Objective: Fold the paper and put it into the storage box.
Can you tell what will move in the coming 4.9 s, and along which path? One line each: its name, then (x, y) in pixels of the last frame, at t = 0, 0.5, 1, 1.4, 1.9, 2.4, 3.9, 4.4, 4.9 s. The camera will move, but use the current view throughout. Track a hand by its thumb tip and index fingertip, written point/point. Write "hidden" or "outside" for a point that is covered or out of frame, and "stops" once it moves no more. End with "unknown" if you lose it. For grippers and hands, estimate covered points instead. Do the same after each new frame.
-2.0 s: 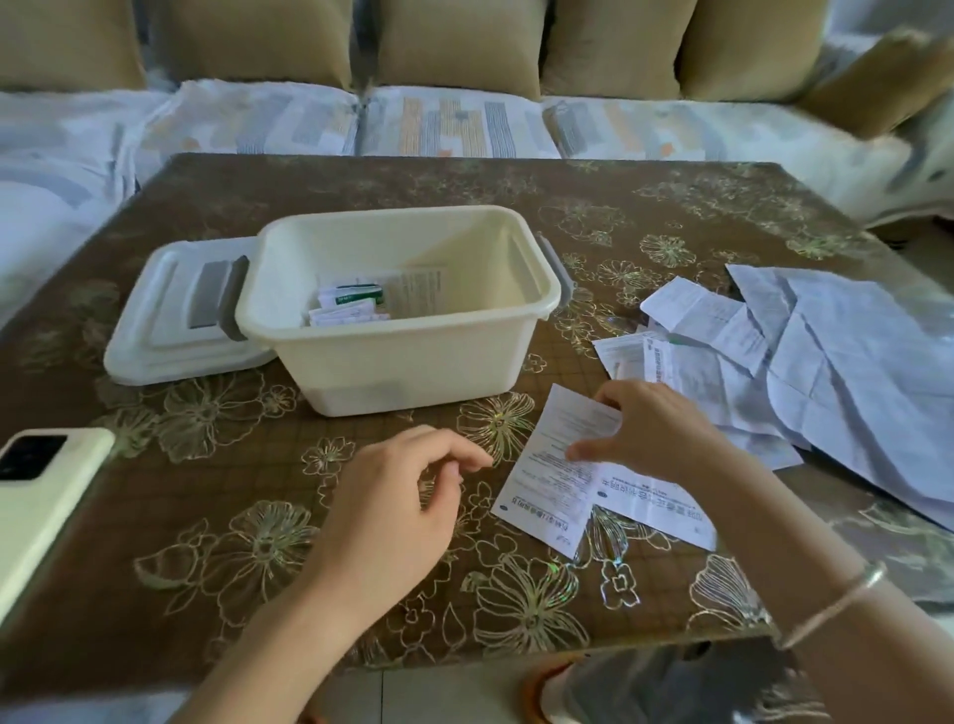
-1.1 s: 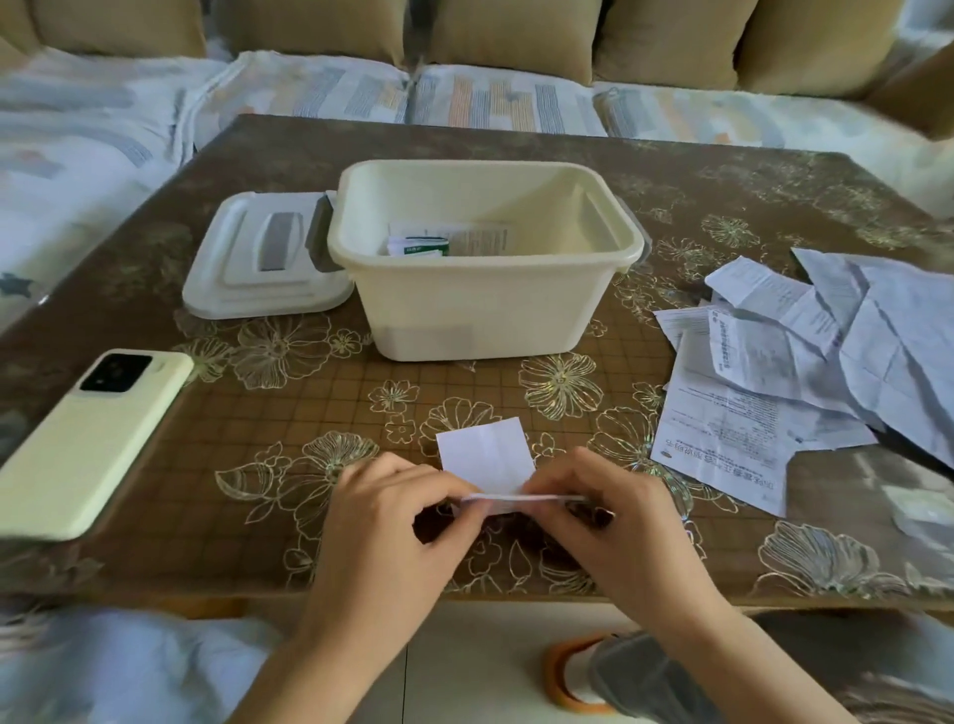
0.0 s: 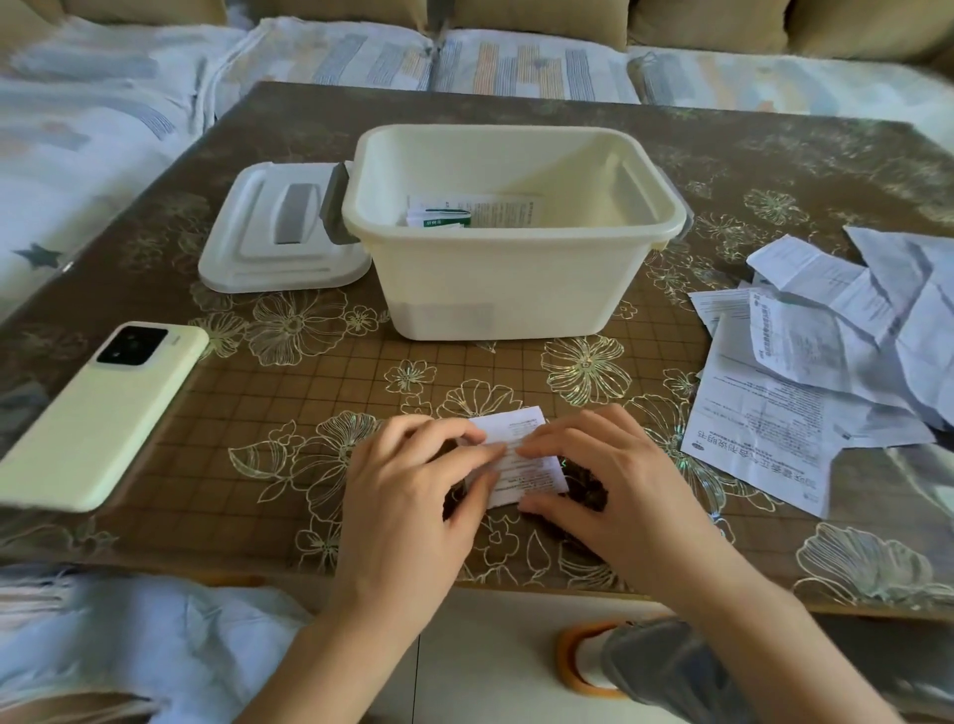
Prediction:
small white printed leaflet: (510, 455) (501, 433) (500, 431) (504, 435) (505, 409) (501, 182) (487, 234) (492, 243) (481, 237)
left hand: (491, 468)/(498, 446) (498, 451)/(476, 443) (485, 431)/(464, 410) (487, 435)/(482, 422) (465, 411)/(473, 403) (350, 102)/(397, 104) (421, 213)/(456, 241) (434, 210)/(476, 211) (431, 210)/(464, 230)
right hand: (517, 495)/(519, 451) (537, 421)/(540, 420) (512, 423)/(523, 398) (515, 454)/(507, 425) (512, 409)/(517, 404) (508, 176)/(503, 168) (501, 215)/(500, 212) (505, 212)/(500, 213) (499, 205)/(495, 207)

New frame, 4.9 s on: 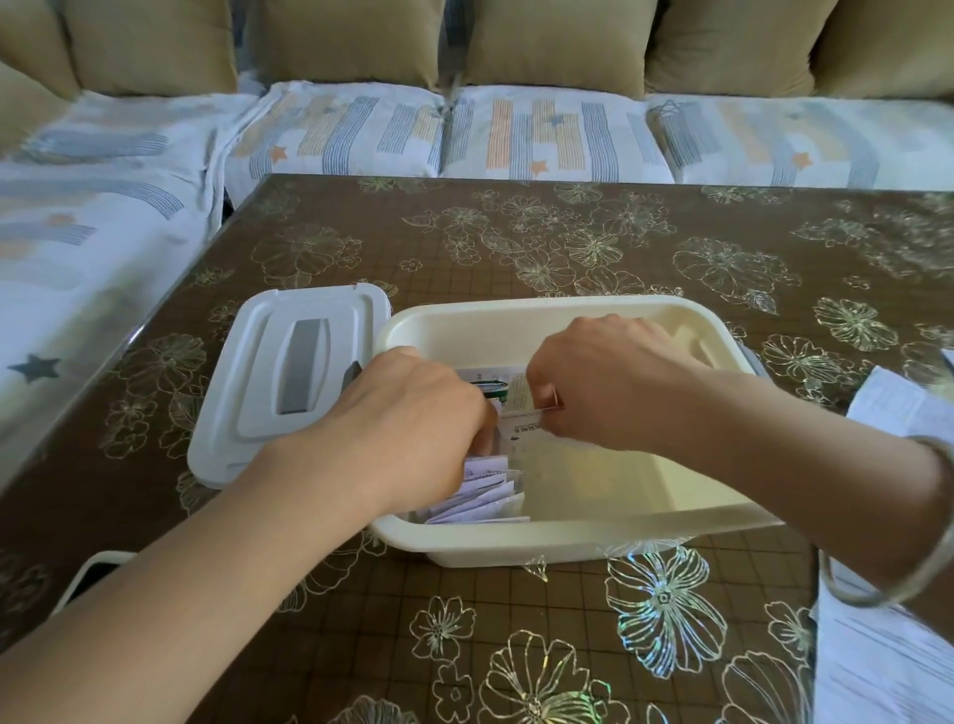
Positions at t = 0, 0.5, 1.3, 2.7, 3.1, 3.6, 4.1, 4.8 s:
small white printed leaflet: (523, 427) (503, 422) hidden hidden hidden hidden hidden hidden
long white leaflet with dark oval logo: (885, 664) (885, 664) (885, 664) (888, 656) (823, 691) outside (693, 709) (650, 702)
left hand: (463, 410)/(503, 418) (454, 422)/(489, 433) (423, 350)/(496, 370) (743, 674)/(827, 707) (700, 712)/(750, 685) (630, 664)/(581, 582) outside/(619, 607) outside
right hand: (545, 390)/(539, 386) (523, 401)/(511, 398) (564, 399)/(545, 409) (891, 629)/(900, 550) outside/(767, 688) outside/(711, 688) (723, 675)/(748, 642) outside

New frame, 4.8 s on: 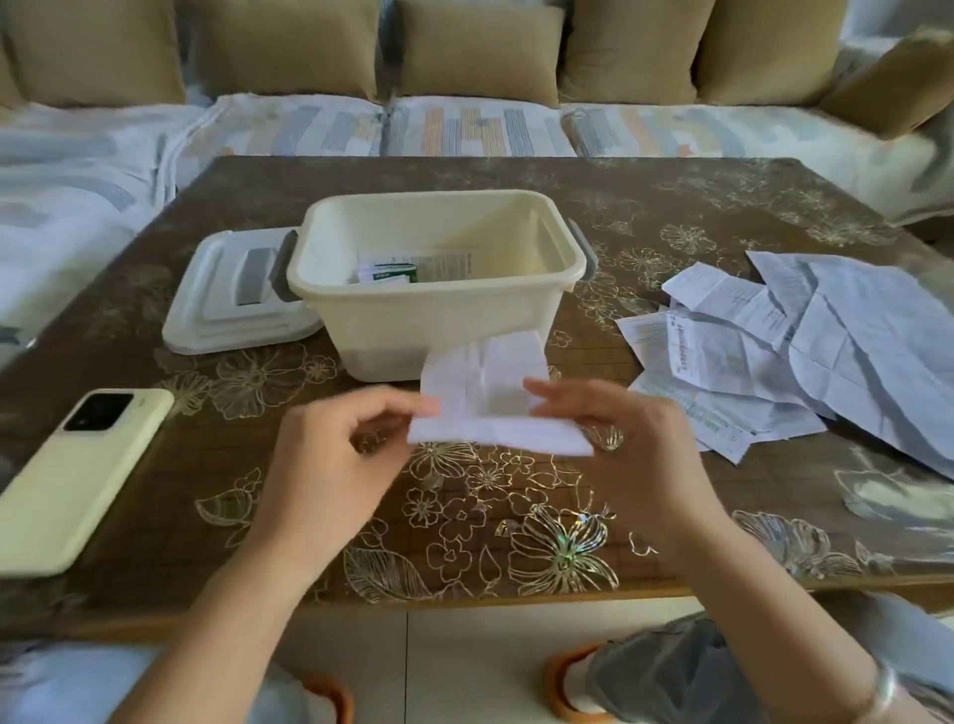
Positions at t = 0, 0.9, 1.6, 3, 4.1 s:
long white leaflet with dark oval logo: (492, 400) (466, 453) (465, 457) (474, 431) (428, 440)
left hand: (427, 436)/(444, 403) (429, 490)/(400, 435) (421, 479)/(444, 464) (444, 439)/(445, 430) (439, 453)/(430, 415)
right hand: (551, 436)/(534, 402) (504, 472)/(516, 439) (489, 500)/(491, 473) (463, 435)/(486, 398) (464, 463)/(445, 439)

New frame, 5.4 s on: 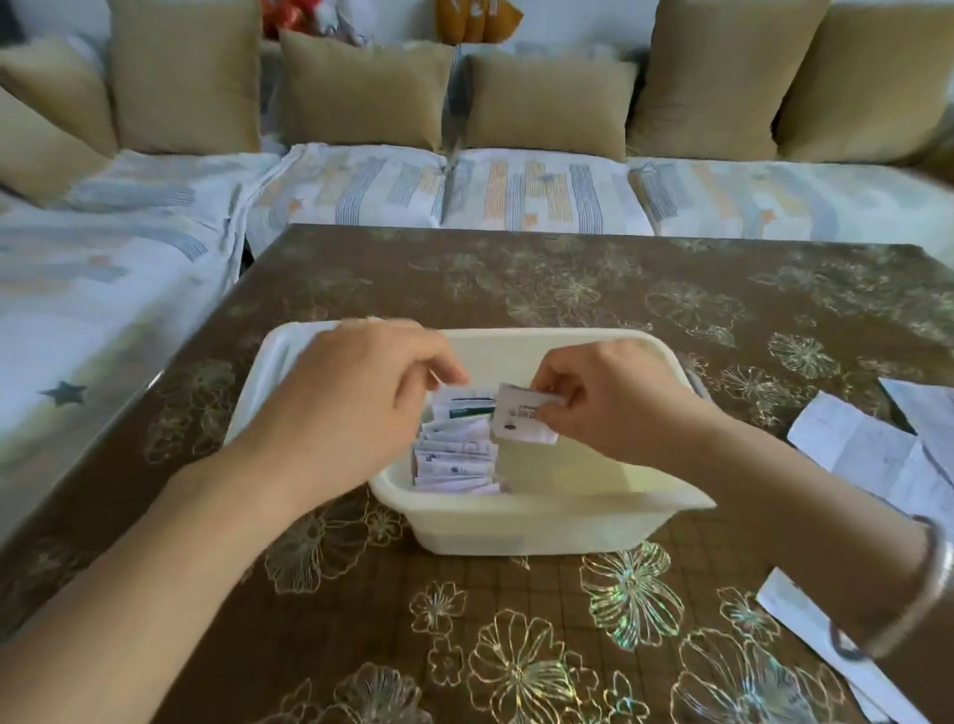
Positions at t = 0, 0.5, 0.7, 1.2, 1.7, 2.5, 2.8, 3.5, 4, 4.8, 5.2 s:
long white leaflet with dark oval logo: (526, 413) (516, 401) (517, 400) (494, 395) (495, 404) (471, 407) (456, 419) hidden hidden hidden hidden
creased white leaflet with black heading: (888, 561) (888, 561) (888, 561) (888, 561) (888, 561) (888, 561) (888, 561) (888, 561) (787, 608) (642, 671) (644, 672)
left hand: (422, 354)/(475, 368) (429, 404)/(467, 413) (434, 403)/(459, 419) (447, 411)/(479, 413) (448, 408)/(464, 418) (440, 367)/(469, 377) (407, 351)/(458, 364) (605, 393)/(650, 409) (657, 611)/(712, 622) outside/(571, 697) outside/(536, 635)
right hand: (538, 401)/(528, 395) (532, 383)/(520, 380) (529, 380)/(519, 374) (512, 373)/(502, 363) (524, 384)/(511, 378) (470, 400)/(477, 397) (466, 411)/(455, 413) (807, 359)/(783, 360) (759, 705)/(710, 623) (623, 668)/(585, 565) (632, 608)/(658, 604)

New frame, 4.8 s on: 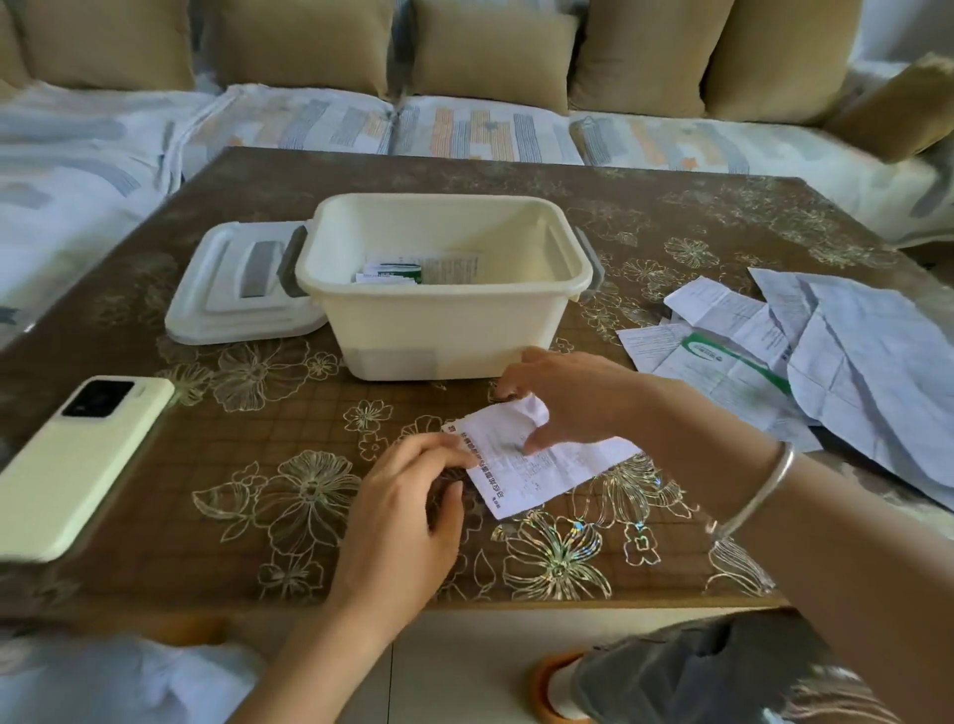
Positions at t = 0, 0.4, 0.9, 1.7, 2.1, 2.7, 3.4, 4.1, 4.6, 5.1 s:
creased white leaflet with black heading: (534, 454) (526, 442) (469, 477) (454, 457) (456, 461) (454, 459) (447, 475) (443, 475) (425, 474) (410, 481)
left hand: (452, 484)/(472, 458) (483, 476)/(443, 407) (402, 499)/(419, 464) (423, 492)/(385, 422) (415, 486)/(446, 465) (411, 486)/(447, 463) (431, 475)/(427, 445) (452, 485)/(442, 472) (459, 492)/(434, 478) (418, 510)/(424, 433)
right hand: (517, 449)/(493, 386) (520, 393)/(540, 387) (525, 498)/(512, 482) (481, 480)/(502, 412) (515, 468)/(502, 439) (481, 492)/(484, 474) (480, 469)/(478, 441) (446, 493)/(478, 446) (481, 458)/(457, 456) (462, 518)/(430, 493)

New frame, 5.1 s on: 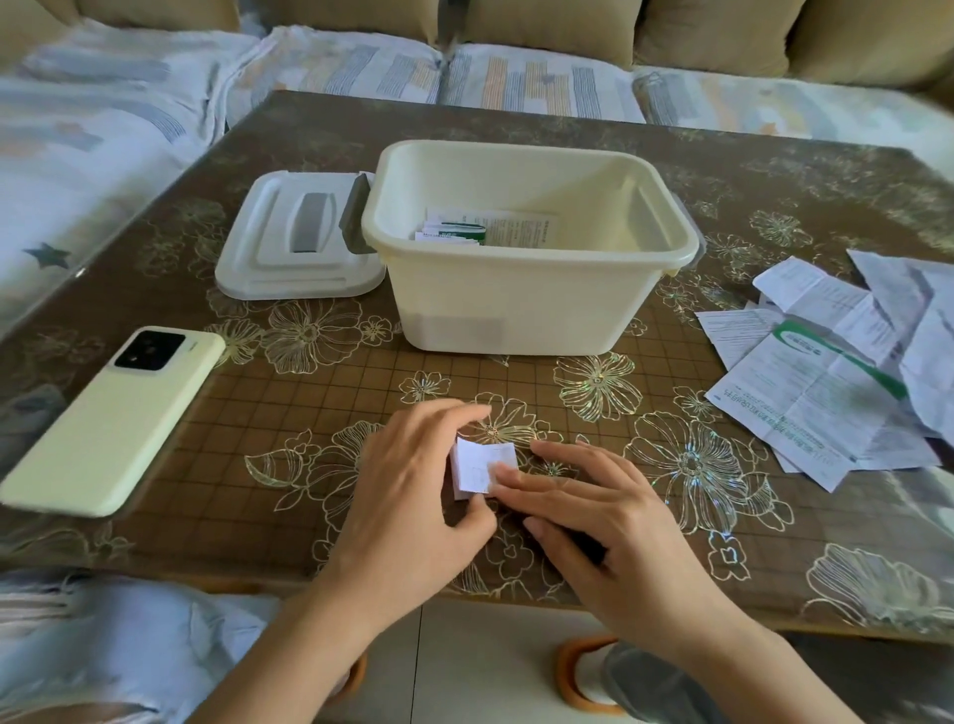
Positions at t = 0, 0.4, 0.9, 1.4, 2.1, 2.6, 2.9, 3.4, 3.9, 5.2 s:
creased white leaflet with black heading: (484, 467) (486, 473) (495, 385) (526, 221) (481, 223) (478, 216) (473, 225) (445, 242) hidden hidden
white leaflet with green band: (806, 400) (806, 400) (806, 400) (806, 400) (806, 400) (806, 400) (806, 400) (806, 400) (806, 400) (599, 476)
left hand: (481, 495)/(489, 412) (477, 500)/(475, 481) (490, 374)/(471, 381) (433, 99)/(475, 103) (433, 191)/(446, 214) (430, 206)/(449, 221) (432, 203)/(440, 209) (412, 155)/(466, 179) (451, 158)/(504, 180) (560, 483)/(558, 449)
right hand: (531, 509)/(495, 478) (479, 511)/(491, 483) (491, 392)/(491, 378) (524, 209)/(533, 207) (506, 208)/(505, 211) (494, 213)/(501, 210) (488, 220)/(491, 220) (462, 229)/(445, 236) (547, 160)/(513, 163) (604, 422)/(619, 364)

